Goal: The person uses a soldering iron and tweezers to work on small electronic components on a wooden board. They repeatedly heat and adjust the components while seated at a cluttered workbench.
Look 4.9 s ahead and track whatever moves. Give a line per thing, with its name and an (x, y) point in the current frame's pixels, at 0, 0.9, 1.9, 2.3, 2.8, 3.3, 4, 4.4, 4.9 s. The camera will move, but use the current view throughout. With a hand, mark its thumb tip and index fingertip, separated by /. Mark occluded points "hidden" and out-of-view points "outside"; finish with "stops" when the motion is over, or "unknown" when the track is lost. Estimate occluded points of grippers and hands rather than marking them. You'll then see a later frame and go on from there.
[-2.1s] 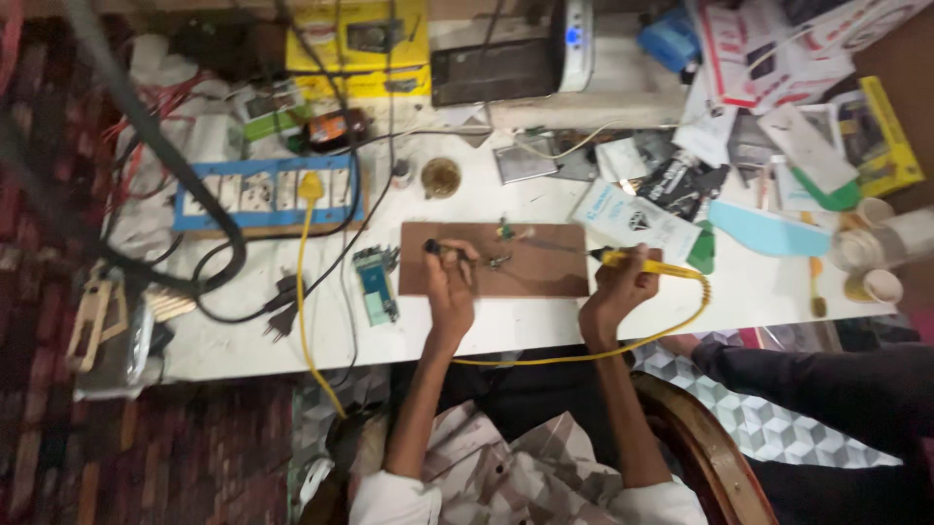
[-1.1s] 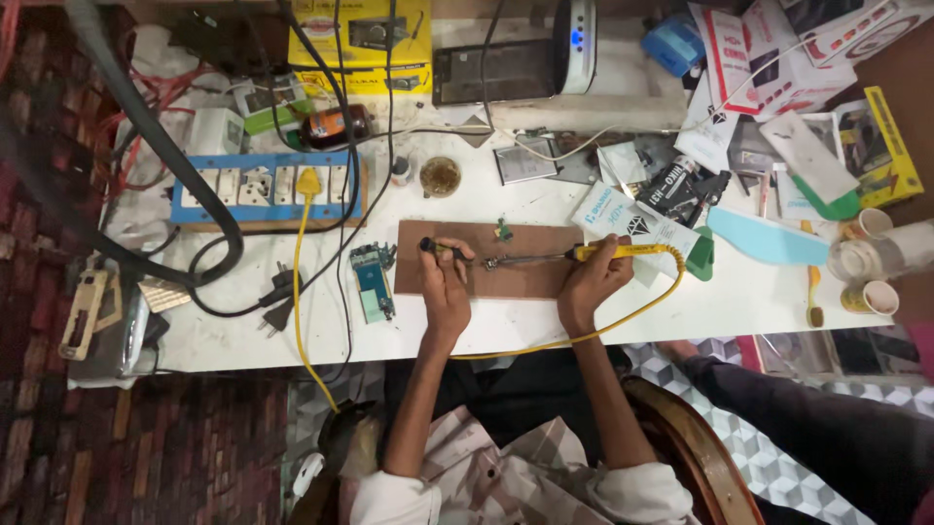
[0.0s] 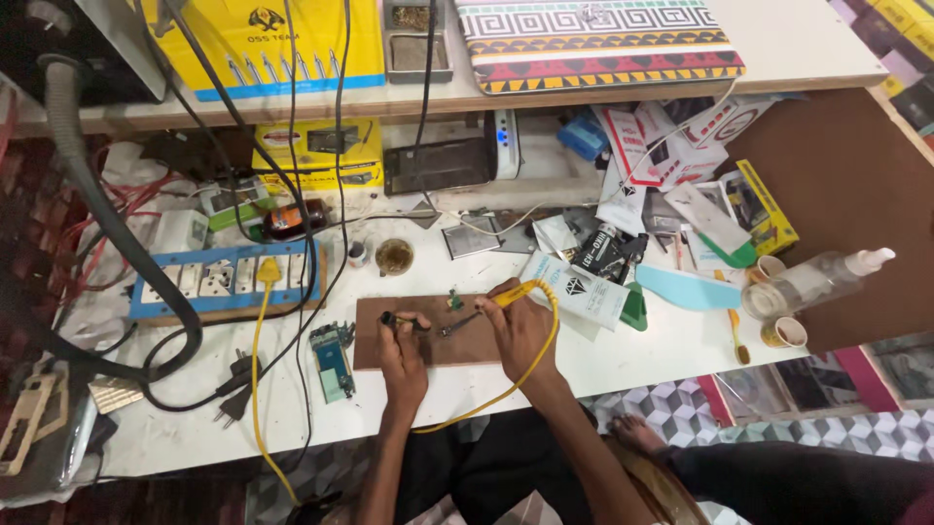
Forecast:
yellow soldering iron: (499, 300) (492, 317) (442, 280) (449, 275) (493, 262) (534, 314) (526, 316) (526, 317) (519, 316)
left hand: (406, 319)/(415, 317) (411, 323)/(421, 319) (401, 322)/(409, 316) (383, 322)/(395, 311) (383, 323)/(396, 315) (386, 323)/(398, 319) (399, 321)/(413, 320) (403, 323)/(415, 320) (406, 327)/(418, 320)
right hand: (480, 297)/(494, 297) (482, 317)/(488, 310) (440, 282)/(429, 270) (451, 279)/(441, 264) (495, 273)/(496, 256) (548, 298)/(536, 313) (550, 299)/(539, 317) (550, 300)/(539, 318) (541, 297)/(530, 317)

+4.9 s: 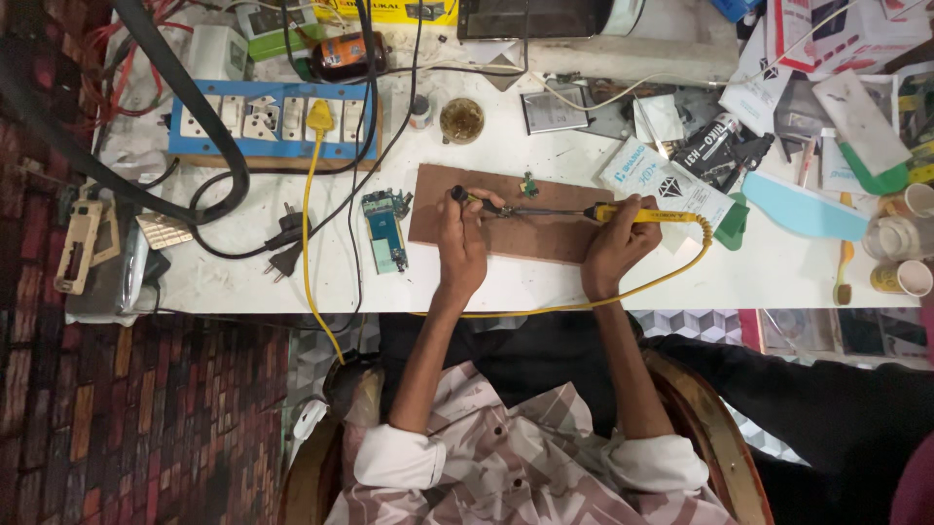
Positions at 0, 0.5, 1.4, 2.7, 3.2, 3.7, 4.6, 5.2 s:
yellow soldering iron: (603, 213) (600, 211) (598, 211) (535, 157) (522, 154) (674, 229) (603, 209) (603, 214)
black and green precision screwdriver: (474, 201) (454, 197) (460, 202) (460, 210) (450, 201) (455, 198) stops
left hand: (472, 204)/(486, 198) (454, 199)/(468, 196) (458, 200)/(473, 199) (456, 203)/(473, 197) (450, 203)/(462, 195) (458, 196)/(472, 188) stops
right hand: (637, 195)/(616, 216) (634, 197)/(615, 214) (630, 190)/(612, 208) (529, 167)/(518, 151) (521, 163)/(512, 151) (693, 258)/(683, 228) (638, 197)/(609, 211) (636, 202)/(614, 218)

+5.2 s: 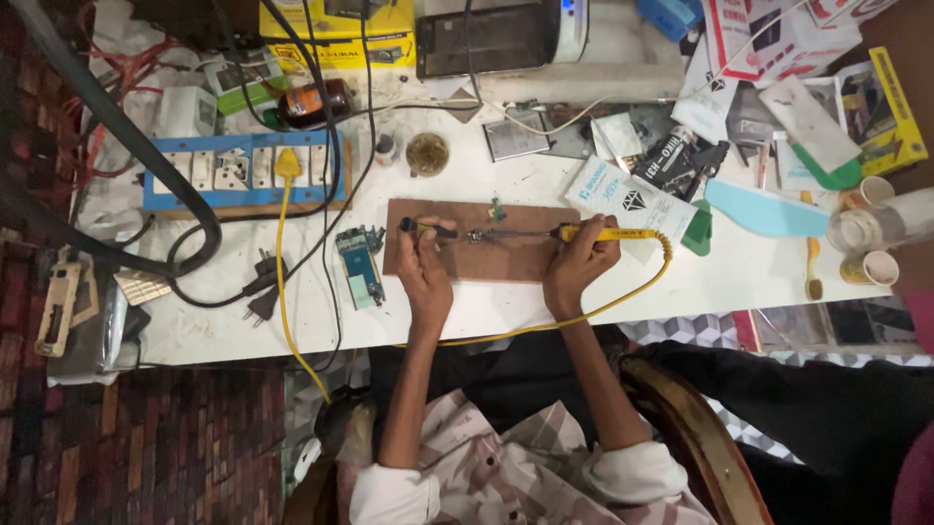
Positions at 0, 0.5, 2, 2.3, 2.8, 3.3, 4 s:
yellow soldering iron: (571, 233) (552, 228) (536, 209) (524, 212) (526, 215) (542, 172) (500, 171)
right hand: (600, 219)/(581, 236) (557, 207)/(555, 228) (514, 208)/(534, 211) (504, 213)/(525, 213) (507, 217)/(526, 219) (555, 168)/(551, 172) (496, 168)/(507, 165)

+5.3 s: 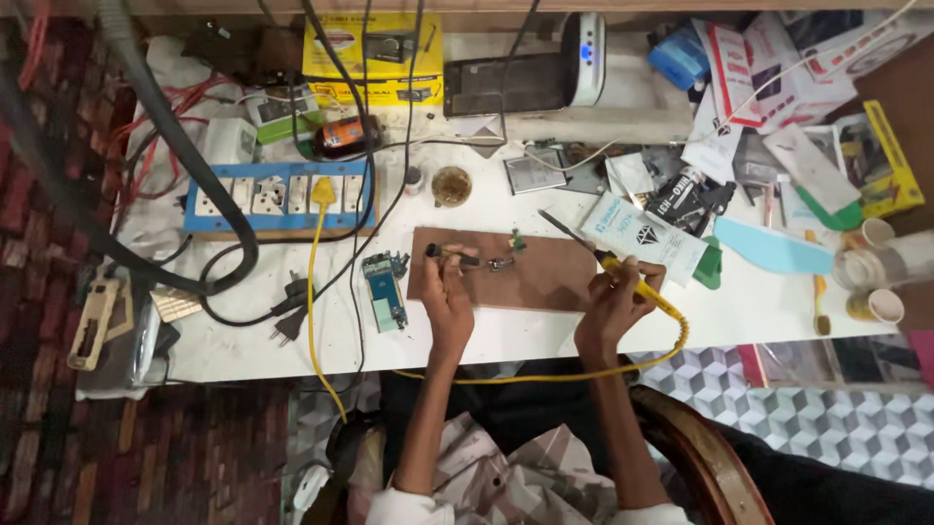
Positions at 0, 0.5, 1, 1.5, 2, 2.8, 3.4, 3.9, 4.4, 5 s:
yellow soldering iron: (611, 265) (614, 264) (606, 271) (596, 282) (600, 280) (595, 277) (594, 276) (571, 261) (570, 269) (568, 281)
right hand: (635, 260)/(630, 270) (626, 280)/(621, 267) (633, 259)/(611, 271) (627, 262)/(602, 273) (629, 264)/(605, 280) (627, 262)/(605, 272) (621, 260)/(597, 278) (578, 234)/(573, 259) (555, 254)/(565, 263) (559, 295)/(549, 278)

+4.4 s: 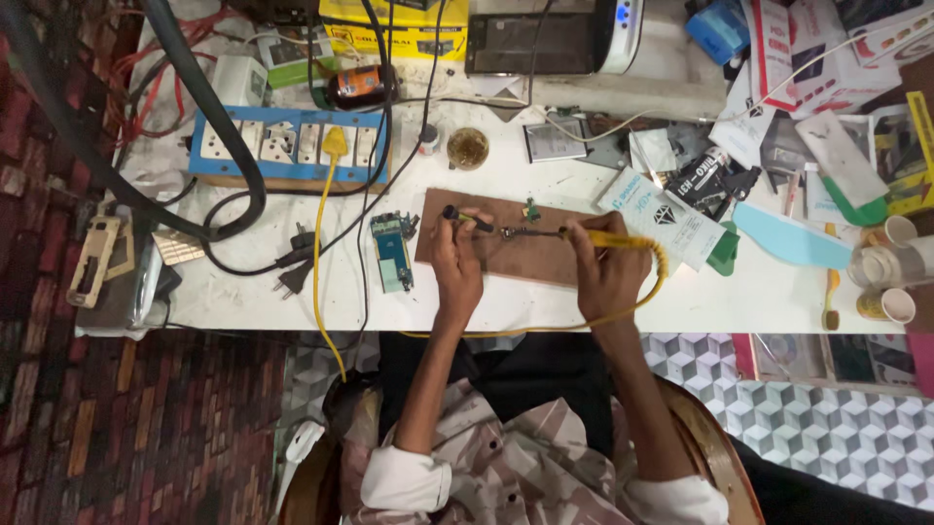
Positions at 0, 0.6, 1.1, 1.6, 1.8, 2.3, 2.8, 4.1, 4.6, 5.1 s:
yellow soldering iron: (587, 236) (585, 248) (621, 246) (567, 172) (548, 163) (541, 165) (541, 166) (558, 170) (550, 178) (556, 160)
right hand: (572, 220)/(581, 230) (575, 263)/(564, 244) (626, 246)/(625, 243) (565, 176)/(578, 165) (555, 165)/(557, 161) (542, 174)/(542, 158) (538, 174)/(537, 157) (552, 179)/(547, 160) (544, 181)/(541, 160) (556, 179)/(552, 163)

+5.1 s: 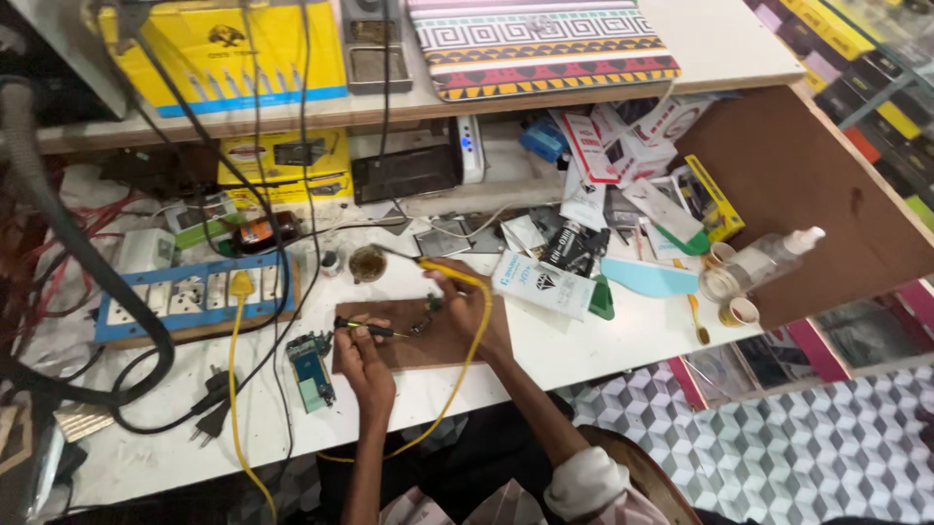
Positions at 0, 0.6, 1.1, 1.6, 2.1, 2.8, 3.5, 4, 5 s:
yellow soldering iron: (433, 265) (540, 316) (503, 300) (514, 301) (513, 301) (514, 308) (496, 314) (504, 313) (504, 311)
right hand: (437, 280)/(432, 268) (573, 317)/(553, 311) (539, 286)/(513, 294) (550, 290)/(524, 298) (551, 293)/(526, 301) (548, 294)/(526, 304) (525, 292)/(508, 308) (531, 292)/(511, 306) (533, 297)/(513, 309)

